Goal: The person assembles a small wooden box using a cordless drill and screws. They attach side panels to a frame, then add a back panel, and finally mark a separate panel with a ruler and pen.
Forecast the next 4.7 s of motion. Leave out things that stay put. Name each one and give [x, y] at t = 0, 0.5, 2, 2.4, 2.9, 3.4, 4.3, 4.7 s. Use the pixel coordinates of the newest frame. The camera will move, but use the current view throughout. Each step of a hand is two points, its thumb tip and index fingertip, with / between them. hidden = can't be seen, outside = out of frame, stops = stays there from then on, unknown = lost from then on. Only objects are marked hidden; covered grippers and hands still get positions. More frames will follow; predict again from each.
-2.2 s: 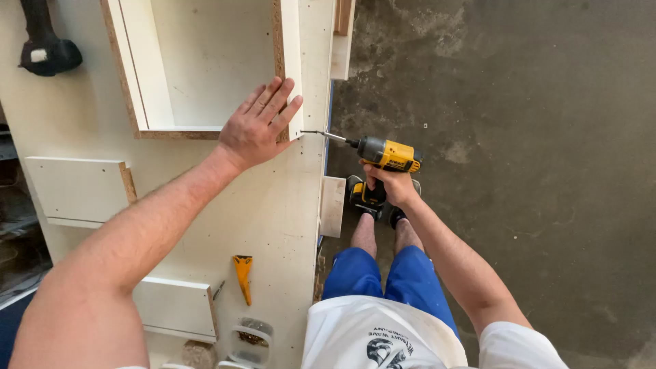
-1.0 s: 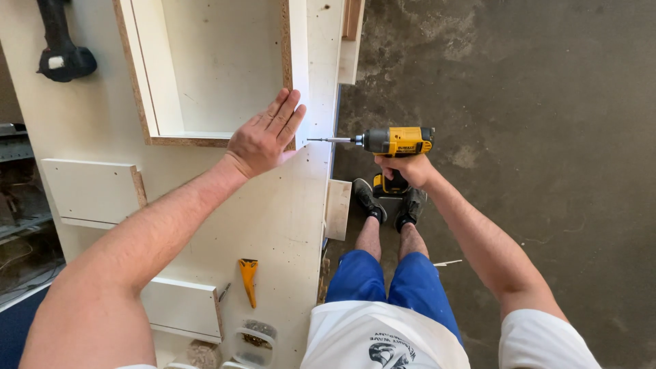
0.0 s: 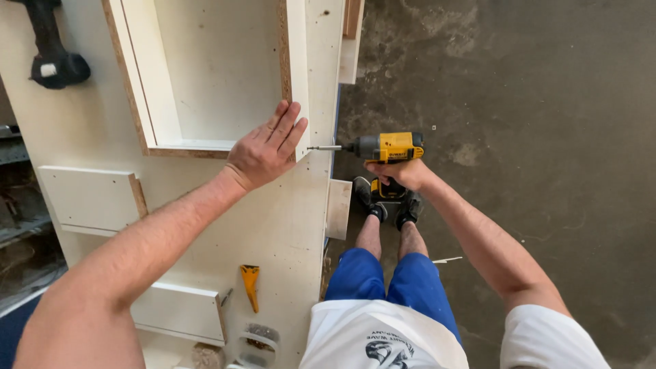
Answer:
yellow cordless impact driver: [390, 153] [386, 154] [372, 207] [386, 203] [431, 161] outside outside outside
white chipboard box frame: [212, 67] [209, 65] [215, 69] [199, 51] [169, 4] outside outside outside
left hand: [296, 145]/[308, 121] [296, 144]/[306, 121] [309, 149]/[311, 118] [304, 159]/[305, 119] [271, 84]/[253, 44] outside outside outside
right hand: [366, 167]/[384, 180] [365, 169]/[383, 182] [350, 207]/[355, 201] [360, 205]/[367, 213] [401, 165]/[407, 188] outside/[434, 21] outside outside

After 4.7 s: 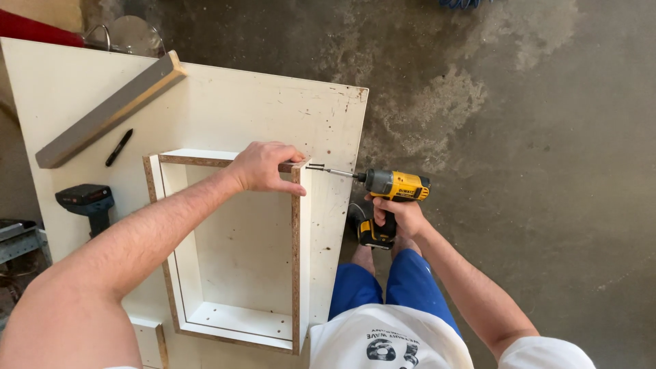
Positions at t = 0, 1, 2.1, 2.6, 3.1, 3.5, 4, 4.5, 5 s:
yellow cordless impact driver: [395, 191] [391, 177] [385, 175] stops
white chipboard box frame: [234, 249] [232, 241] [231, 236] [230, 234] [229, 233] [230, 232] [232, 235] [231, 230] [230, 227]
left hand: [305, 195]/[294, 166] [306, 195]/[296, 163] [306, 194]/[297, 163] [292, 182]/[299, 166] [294, 159]/[296, 169] [292, 155]/[296, 166] [292, 161]/[298, 166] [308, 187]/[294, 166] [309, 185]/[293, 168]
right hand: [372, 200]/[371, 205] [372, 190]/[381, 200] [364, 185]/[378, 202] stops

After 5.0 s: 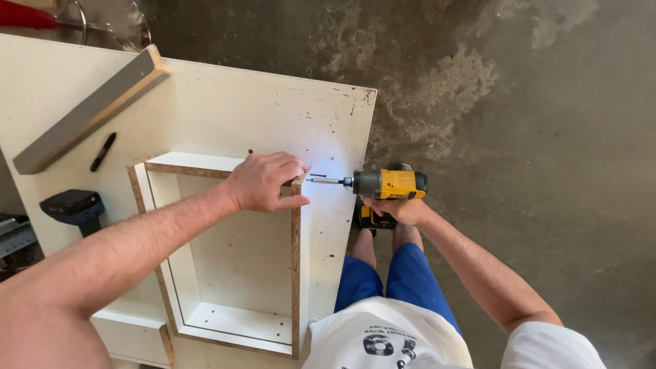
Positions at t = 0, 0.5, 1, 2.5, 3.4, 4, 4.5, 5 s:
yellow cordless impact driver: [387, 189] [378, 239] [403, 202] [393, 191] [388, 189] [365, 233] [425, 278] outside
white chipboard box frame: [228, 253] [229, 258] [229, 260] [230, 258] [230, 256] [232, 259] [238, 273] [238, 273]
left hand: [310, 205]/[293, 184] [286, 194]/[299, 178] [293, 171]/[299, 177] [301, 170]/[294, 181] [301, 169]/[299, 177] [298, 167]/[298, 175] [277, 207]/[255, 174] outside
right hand: [366, 197]/[381, 216] [381, 226]/[381, 232] [378, 211]/[391, 229] [371, 202]/[390, 220] [366, 201]/[387, 217] [359, 239]/[367, 219] [416, 294]/[421, 270] outside

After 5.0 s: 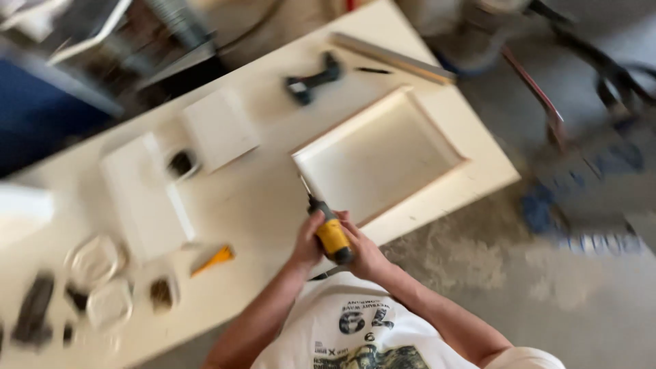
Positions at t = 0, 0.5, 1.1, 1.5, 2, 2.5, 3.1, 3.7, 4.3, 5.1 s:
yellow cordless impact driver: [330, 234] [227, 211] [235, 205] [229, 213] stops
white chipboard box frame: [377, 159] [377, 159] [377, 159] [378, 158] [374, 120] [313, 153] [327, 154] [316, 157] stops
left hand: [320, 210]/[340, 213] [236, 189]/[226, 196] [254, 191]/[241, 195] [299, 149]/[283, 145] [294, 184]/[284, 179] [293, 214]/[282, 216] [298, 210]/[285, 214] [252, 352]/outside outside outside
right hand: [335, 251]/[332, 226] [317, 249]/[319, 243] [399, 188]/[407, 202] [409, 184]/[410, 192] [418, 145]/[425, 150] [366, 136]/[372, 140] [375, 144]/[377, 142] [310, 301]/[317, 297] outside outside

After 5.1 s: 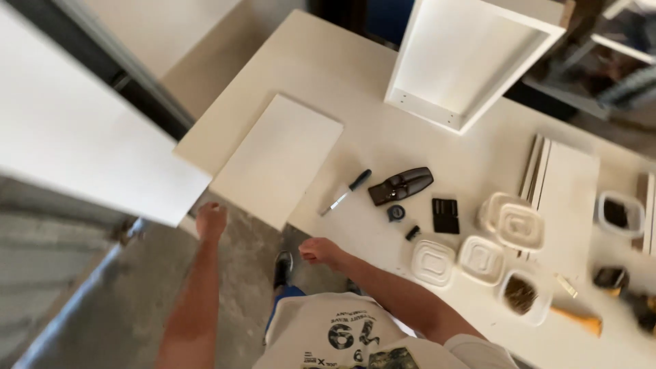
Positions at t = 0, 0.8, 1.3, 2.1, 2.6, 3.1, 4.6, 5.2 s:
thin white back panel: [277, 160] [278, 156] [279, 153] [482, 367] outside outside outside outside
left hand: [225, 206]/[218, 204] [221, 177]/[212, 182] [223, 155]/[216, 164] [387, 330]/[367, 311] outside outside outside outside
right hand: [298, 247]/[300, 247] [268, 229]/[278, 221] [290, 187]/[293, 199] outside outside outside outside outside

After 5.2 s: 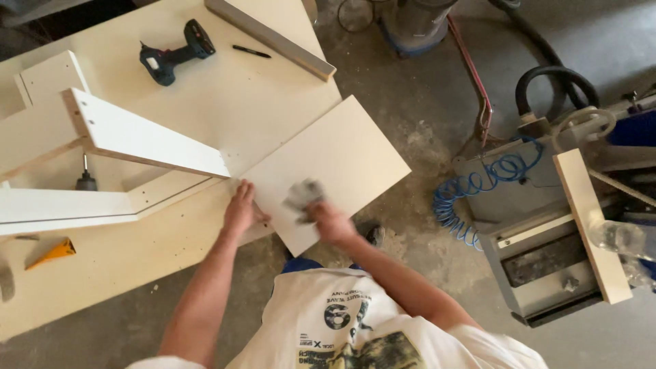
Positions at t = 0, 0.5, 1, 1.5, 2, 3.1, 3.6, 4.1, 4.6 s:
thin white back panel: [322, 172] [306, 174] [309, 178] [308, 177] [307, 176] [314, 172] stops
dirty grey rag: [305, 199] [392, 155] [384, 119] [400, 174] [253, 168] [269, 192] [445, 156] [551, 288] [551, 288]
left hand: [268, 224]/[253, 186] [259, 219]/[243, 184] [259, 224]/[242, 188] [259, 224]/[242, 188] [257, 226]/[226, 187] [257, 212]/[245, 185] [262, 225]/[244, 185] [262, 226]/[243, 185] [314, 248]/[302, 219]
right hand: [328, 222]/[325, 200] [362, 182]/[355, 173] [383, 116]/[388, 115] [393, 170]/[389, 160] [261, 188]/[253, 172] [289, 209]/[271, 200] [455, 167]/[458, 150] [497, 238]/[517, 234] [368, 188]/[367, 188]

